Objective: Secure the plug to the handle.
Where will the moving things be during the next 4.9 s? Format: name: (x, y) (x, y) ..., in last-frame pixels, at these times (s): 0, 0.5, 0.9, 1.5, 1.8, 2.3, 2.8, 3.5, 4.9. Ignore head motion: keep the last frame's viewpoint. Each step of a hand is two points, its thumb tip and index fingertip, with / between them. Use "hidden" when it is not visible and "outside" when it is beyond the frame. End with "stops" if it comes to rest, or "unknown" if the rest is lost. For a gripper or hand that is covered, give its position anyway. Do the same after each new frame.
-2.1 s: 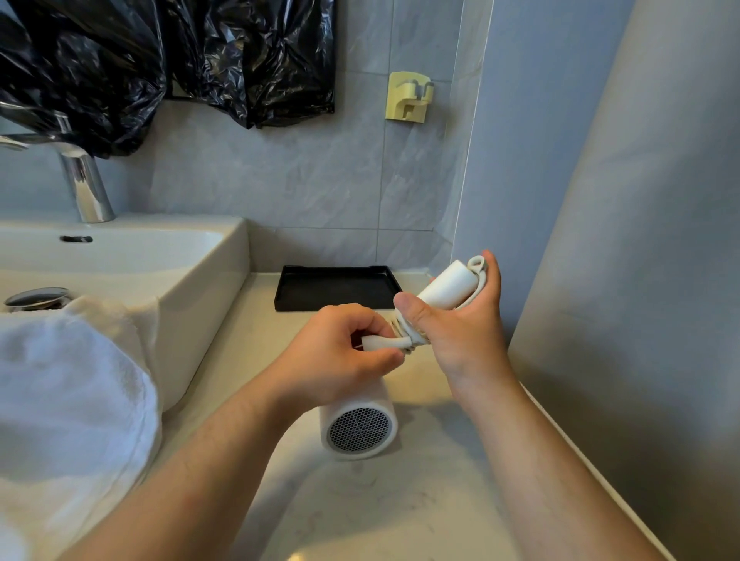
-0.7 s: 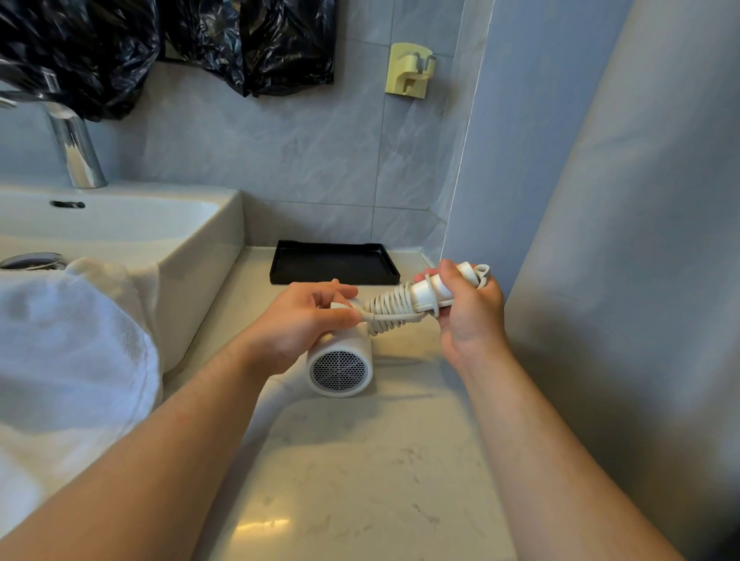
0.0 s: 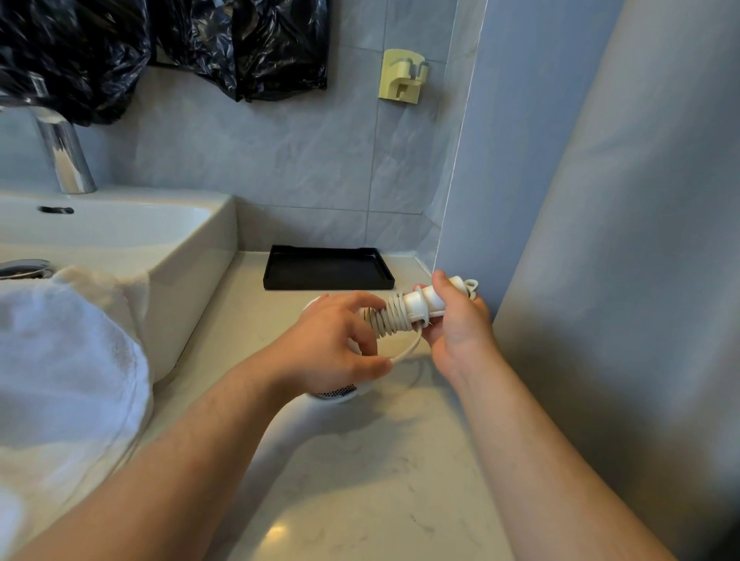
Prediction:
white hair dryer with wrapped cord: (382, 320) (350, 306) (338, 310) (342, 312) (340, 312) (354, 310) (379, 323) (387, 318) (272, 0)
left hand: (392, 366)/(379, 374) (364, 313)/(371, 282) (355, 304)/(351, 277) (362, 303)/(359, 276) (361, 304)/(355, 278) (366, 364)/(343, 350) (367, 346)/(347, 343) (367, 334)/(358, 338) outside/(194, 101)
right hand: (431, 273)/(436, 280) (374, 279)/(381, 254) (363, 286)/(360, 304) (363, 287)/(357, 309) (362, 293)/(354, 314) (371, 292)/(368, 307) (374, 279)/(382, 263) (381, 290)/(383, 276) outside/(325, 8)

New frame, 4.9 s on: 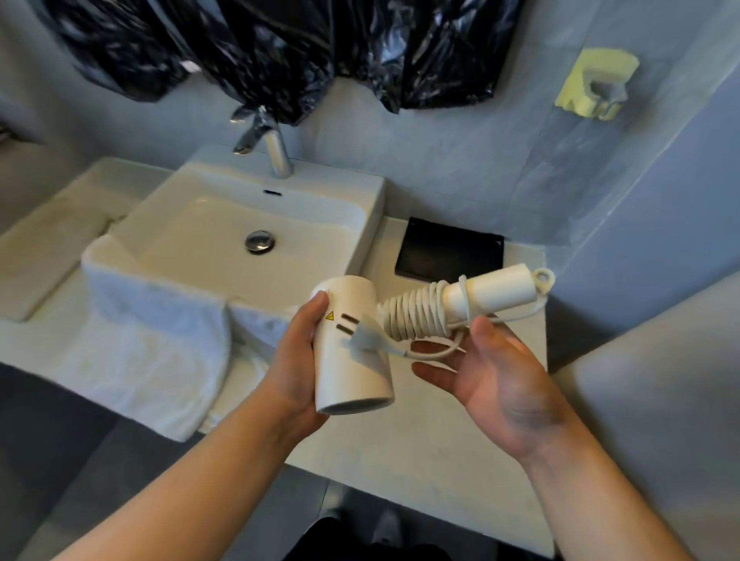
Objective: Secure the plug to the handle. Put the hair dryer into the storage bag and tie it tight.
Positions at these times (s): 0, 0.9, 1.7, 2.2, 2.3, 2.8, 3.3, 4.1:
white hair dryer with wrapped cord: (399, 322) (196, 320) (62, 276) outside outside outside (46, 220) (34, 209)
beige drawstring storage bag: (44, 254) (44, 254) (44, 254) (44, 254) (44, 254) (44, 254) (71, 283) (33, 204)
left hand: (330, 302)/(357, 314) (127, 296)/(156, 301) outside/(36, 260) outside outside outside (74, 217)/(87, 214) (16, 148)/(39, 146)
right hand: (469, 327)/(436, 299) (168, 348)/(189, 360) (33, 306)/(61, 300) outside outside outside (24, 230)/(35, 235) (9, 212)/(30, 226)

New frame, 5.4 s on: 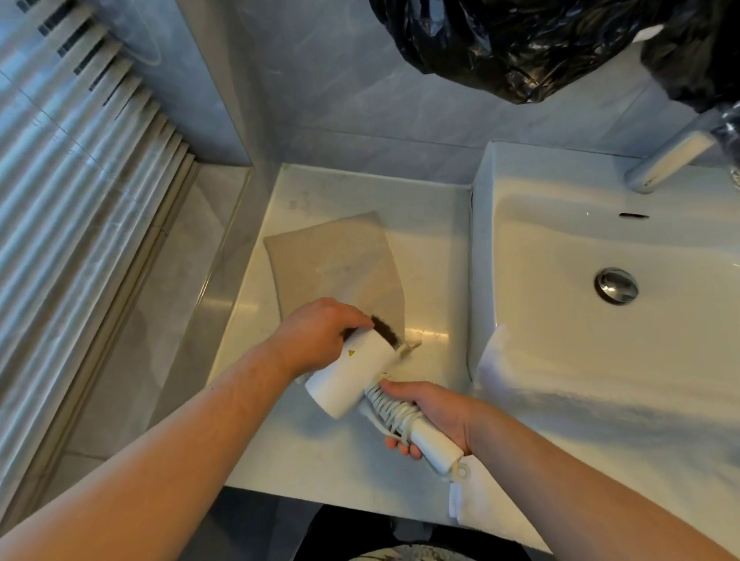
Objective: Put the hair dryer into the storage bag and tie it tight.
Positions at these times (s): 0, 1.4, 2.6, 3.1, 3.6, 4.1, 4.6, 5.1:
white hair dryer with wrapped cord: (376, 393) (373, 351) (376, 356) (371, 357) hidden hidden hidden hidden
beige drawstring storage bag: (335, 278) (341, 273) (336, 277) (332, 281) (329, 281) (331, 288) (328, 284) (334, 296)
left hand: (341, 328)/(373, 321) (320, 352)/(332, 336) (324, 368)/(344, 355) (331, 374)/(322, 360) (327, 375)/(328, 373) (325, 376)/(316, 376) (330, 378)/(326, 376) (308, 393)/(305, 392)
right hand: (372, 388)/(380, 426) (368, 327)/(358, 349) (356, 358)/(370, 351) (388, 363)/(403, 302) (381, 329)/(379, 326) (368, 385)/(375, 340) (375, 323)/(372, 329) (391, 350)/(397, 335)

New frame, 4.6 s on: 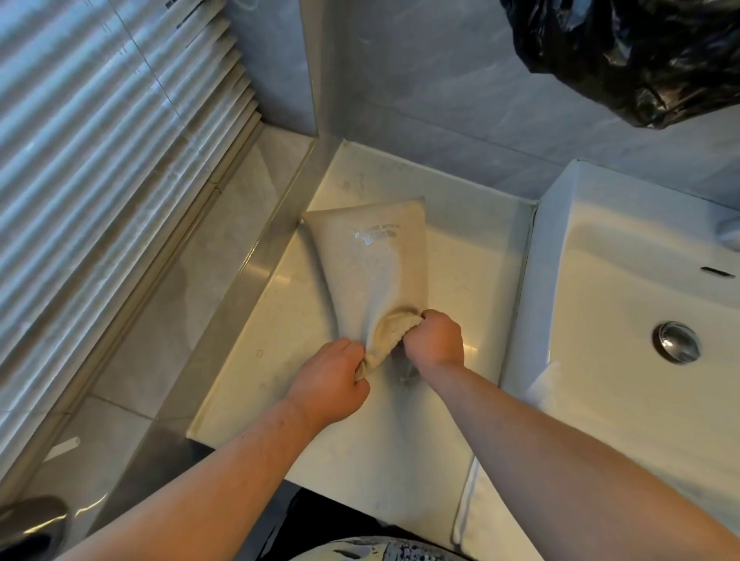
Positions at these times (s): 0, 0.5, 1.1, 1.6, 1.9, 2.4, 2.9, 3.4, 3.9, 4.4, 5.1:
beige drawstring storage bag: (370, 275) (373, 289) (367, 283) (366, 285) (367, 286) (371, 283) (372, 285) (396, 324) (509, 401) outside outside
left hand: (358, 375)/(356, 372) (331, 384)/(329, 383) (275, 372)/(277, 380) (333, 369)/(333, 382) (328, 369)/(327, 387) (337, 274)/(325, 260) (377, 212)/(365, 230) (363, 277)/(359, 296) (456, 369)/(451, 348) outside outside
right hand: (413, 328)/(410, 333) (424, 359)/(433, 345) (480, 343)/(481, 345) (410, 361)/(418, 370) (420, 367)/(418, 383) (418, 371)/(420, 382) (386, 345)/(376, 348) (448, 348)/(448, 339) (637, 412)/(621, 401) outside outside

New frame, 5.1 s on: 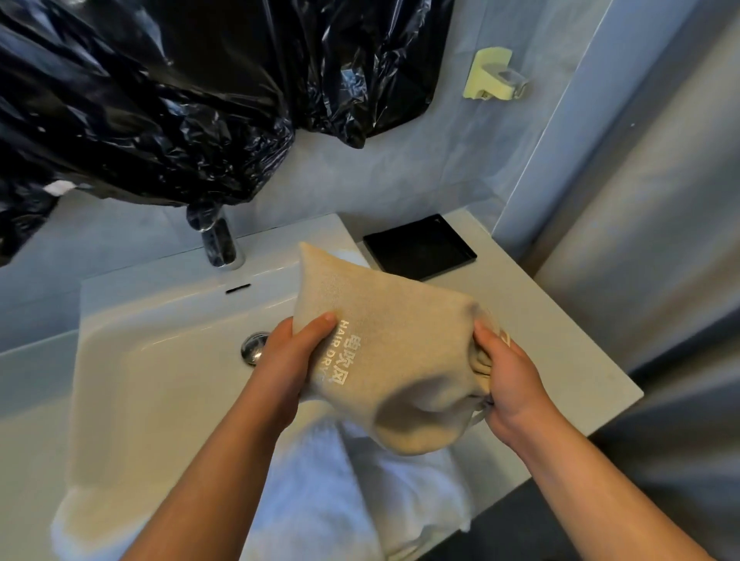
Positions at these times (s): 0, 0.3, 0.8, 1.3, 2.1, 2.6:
beige drawstring storage bag: (391, 349) (413, 322) (500, 292) (534, 275) (437, 232) (421, 243)
left hand: (336, 313)/(338, 316) (363, 290)/(364, 297) (461, 273)/(456, 280) (516, 249)/(483, 269) (426, 217)/(406, 237) (403, 231)/(393, 246)
right hand: (474, 319)/(461, 321) (487, 296)/(475, 300) (556, 259)/(542, 259) (570, 242)/(551, 250) (459, 204)/(454, 214) (440, 209)/(439, 222)

